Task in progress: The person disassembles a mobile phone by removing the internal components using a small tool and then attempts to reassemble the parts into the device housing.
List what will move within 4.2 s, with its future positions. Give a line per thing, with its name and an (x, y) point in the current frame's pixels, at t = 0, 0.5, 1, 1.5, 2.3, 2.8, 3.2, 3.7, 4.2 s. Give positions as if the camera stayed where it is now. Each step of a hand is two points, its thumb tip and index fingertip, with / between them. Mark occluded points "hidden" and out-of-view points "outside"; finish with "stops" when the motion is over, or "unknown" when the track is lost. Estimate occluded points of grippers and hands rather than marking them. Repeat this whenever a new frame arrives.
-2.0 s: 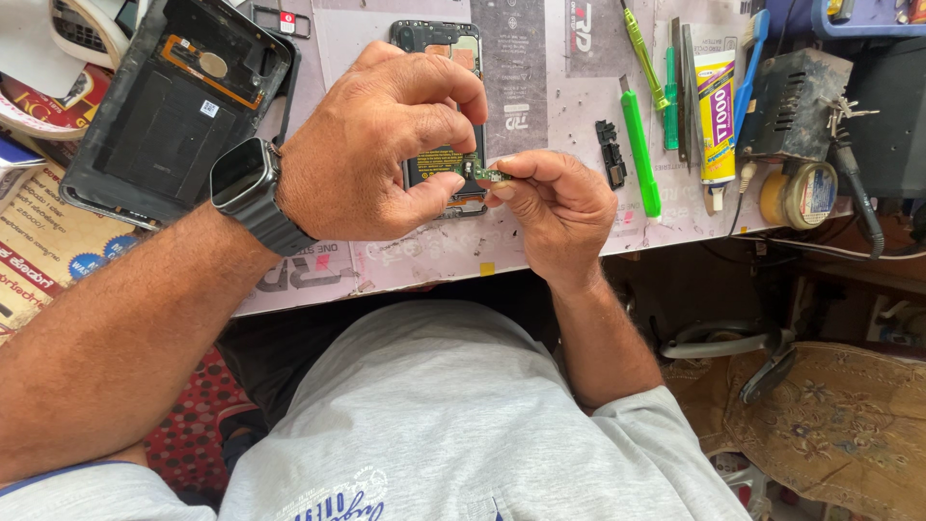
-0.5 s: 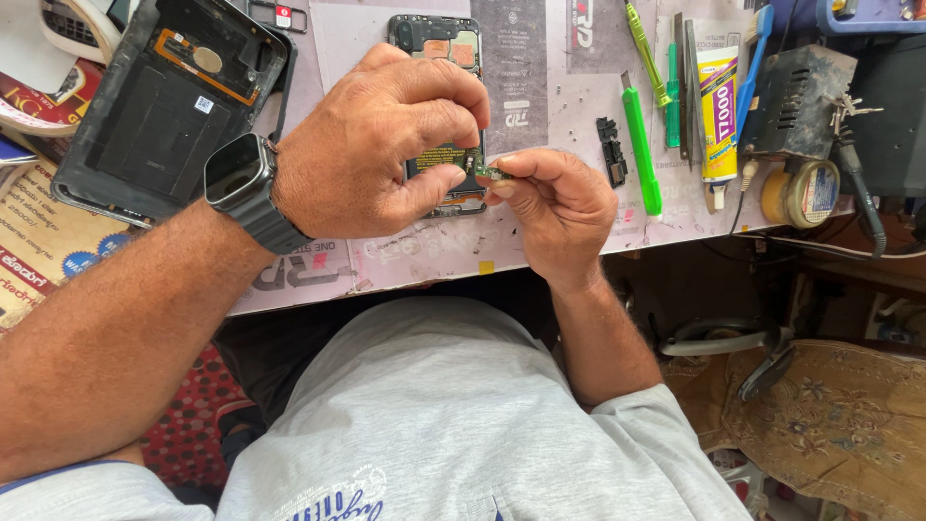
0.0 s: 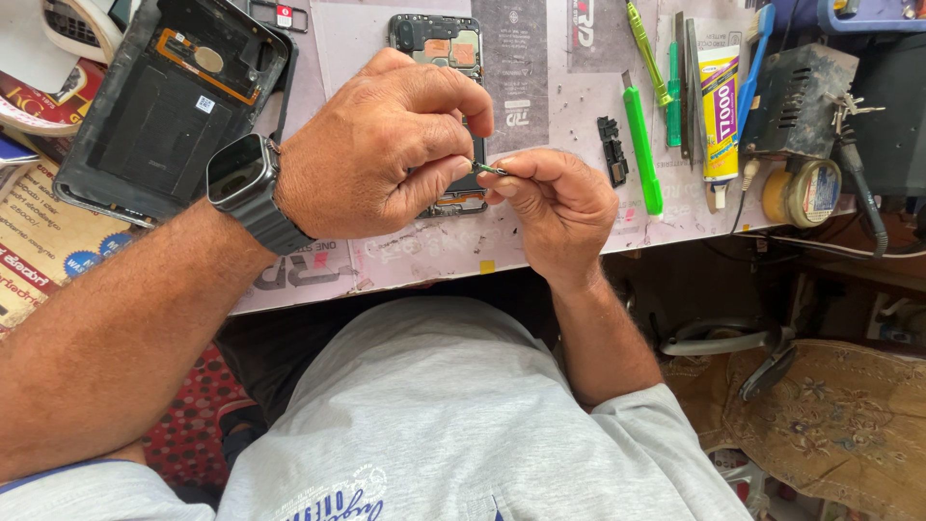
small green circuit board: (489, 169) (492, 168) (499, 172) (501, 175) (506, 177) (494, 176) (490, 174) (485, 177) (484, 179)
left hand: (465, 167)/(458, 171) (466, 169)/(455, 169) (474, 169)/(467, 161) (472, 168)/(472, 157) (468, 189)/(475, 146) (466, 180)/(462, 167) (465, 181)/(459, 173) (465, 183)/(459, 174) (467, 184)/(453, 180)
right hand: (502, 180)/(505, 164) (496, 187)/(509, 161) (496, 186)/(511, 168) (495, 187)/(510, 169) (498, 188)/(512, 170) (497, 190)/(513, 170) (494, 201)/(517, 169) (491, 193)/(509, 179) (490, 195)/(506, 183)

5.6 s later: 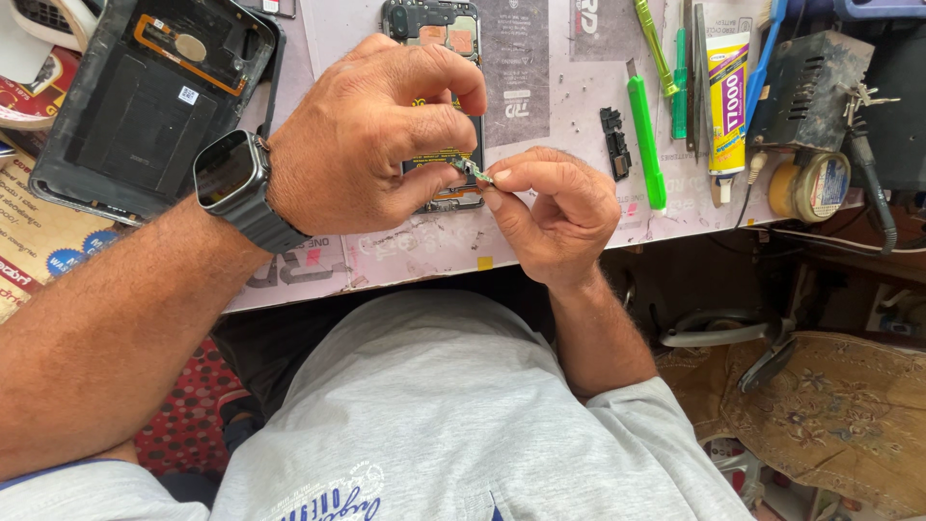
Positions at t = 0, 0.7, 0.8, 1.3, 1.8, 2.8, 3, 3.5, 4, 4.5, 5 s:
small green circuit board: (475, 171) (484, 167) (484, 168) (485, 162) (487, 162) (481, 161) (481, 161) (482, 167) (521, 185) hidden hidden
left hand: (458, 181)/(454, 162) (457, 169)/(450, 164) (456, 169)/(450, 165) (458, 172)/(449, 166) (459, 173)/(444, 171) (459, 173)/(442, 171) (458, 174)/(443, 170) (458, 179)/(444, 174) (426, 117)/(418, 80) (377, 11)/(357, 18) (408, 25)/(370, 69)
right hand: (486, 188)/(502, 177) (490, 184)/(523, 140) (490, 181)/(523, 139) (493, 175)/(514, 149) (491, 176)/(520, 140) (492, 177)/(514, 146) (492, 178)/(514, 148) (488, 177)/(509, 147) (532, 197)/(542, 193) (371, 197)/(445, 86) (398, 177)/(469, 60)

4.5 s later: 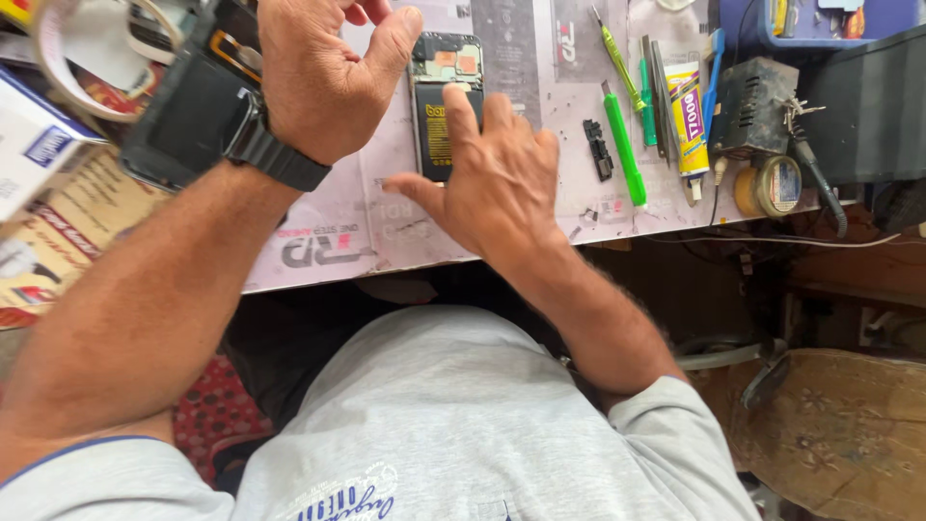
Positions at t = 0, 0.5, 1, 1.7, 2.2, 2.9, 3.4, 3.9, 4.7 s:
opened phone with exposed battery: (450, 116) (447, 116) (441, 92) (438, 71) (442, 77) (444, 96) stops
black plastic speaker cover: (598, 149) (598, 149) (598, 149) (598, 149) (604, 134) (446, 190) (504, 165) (443, 186) (451, 189)
left hand: (410, 16)/(394, 21) (430, 30)/(398, 71) (414, 8)/(390, 49) (429, 74)/(408, 1) (435, 86)/(428, 41) (428, 110)/(434, 47) (427, 104)/(436, 57) (429, 118)/(439, 60) (427, 133)/(446, 83)
right hand: (395, 184)/(457, 88) (418, 167)/(475, 68) (437, 146)/(492, 63) (470, 130)/(518, 89) (599, 156)/(618, 145) (455, 195)/(478, 184) (488, 187)/(511, 145) (447, 212)/(455, 168) (453, 206)/(468, 174)

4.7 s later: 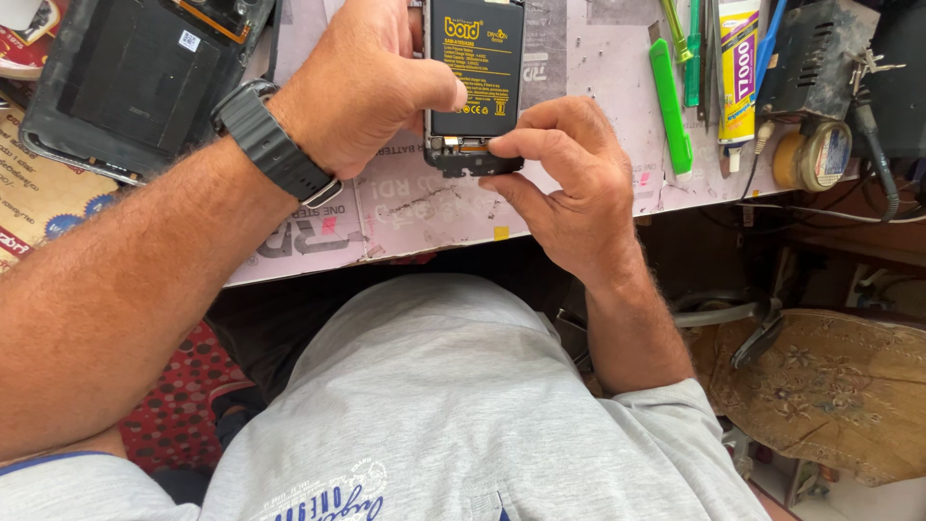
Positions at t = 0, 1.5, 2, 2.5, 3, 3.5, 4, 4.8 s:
opened phone with exposed battery: (477, 49) (477, 55) (474, 58) (482, 53) (486, 32) (497, 20) (493, 11) (441, 45)
black plastic speaker cover: (479, 164) (471, 162) (470, 161) (478, 151) (505, 131) (519, 121) (507, 132) (460, 159)
left hand: (458, 96)/(482, 33) (460, 95)/(479, 42) (457, 100)/(477, 14) (465, 119)/(478, 8) (473, 113)/outside (486, 119)/outside (472, 112)/outside (427, 138)/(406, 8)
right hand: (479, 182)/(501, 148) (491, 176)/(493, 153) (474, 181)/(485, 143) (480, 175)/(494, 136) (501, 165)/(544, 75) (521, 126)/(508, 99) (525, 120)/(515, 100) (722, 85)/(741, 71)

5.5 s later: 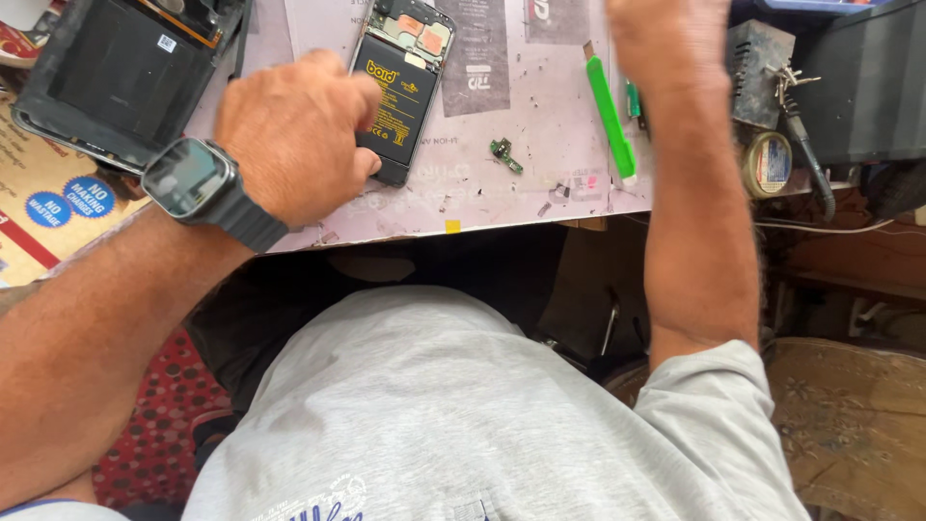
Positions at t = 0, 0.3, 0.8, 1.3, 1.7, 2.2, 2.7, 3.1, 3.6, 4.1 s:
black plastic speaker cover: (380, 169) (389, 170) (400, 177) stops
lime-green precision screwdriver: (614, 55) (630, 57) (614, 107) (608, 101) (596, 78) (542, 75) (562, 86) (558, 88) (559, 99) (554, 99)
left hand: (374, 165)/(360, 121) (378, 167)/(390, 137) (404, 91)/(398, 76) (429, 59)/(433, 54) (463, 120)/(464, 95) (464, 129)/(468, 106) (462, 121)/(450, 116) (462, 118)/(445, 115) (464, 114)/(438, 113) (465, 117)/(435, 114)
right hand: (619, 8)/(626, 16) (632, 45)/(627, 40) (585, 114)/(616, 88) (589, 108)/(629, 78) (609, 82)/(623, 51) (566, 73)/(566, 45) (571, 90)/(592, 66) (558, 96)/(585, 70) (551, 105)/(590, 89) (546, 105)/(585, 89)

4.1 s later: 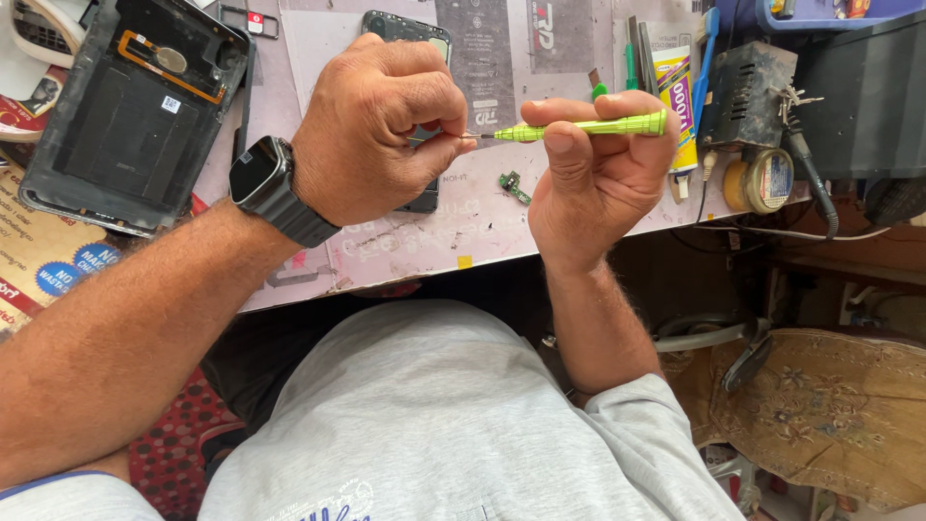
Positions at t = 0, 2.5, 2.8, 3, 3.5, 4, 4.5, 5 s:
lime-green precision screwdriver: (573, 129) (511, 211) (525, 190) (528, 187) (528, 186) (529, 187) (458, 216) (436, 213)
right hand: (563, 132)/(605, 112) (504, 190)/(551, 166) (518, 196)/(560, 172) (521, 193)/(562, 167) (522, 188)/(561, 159) (517, 197)/(556, 166) (435, 221)/(476, 181) (416, 220)/(455, 175)

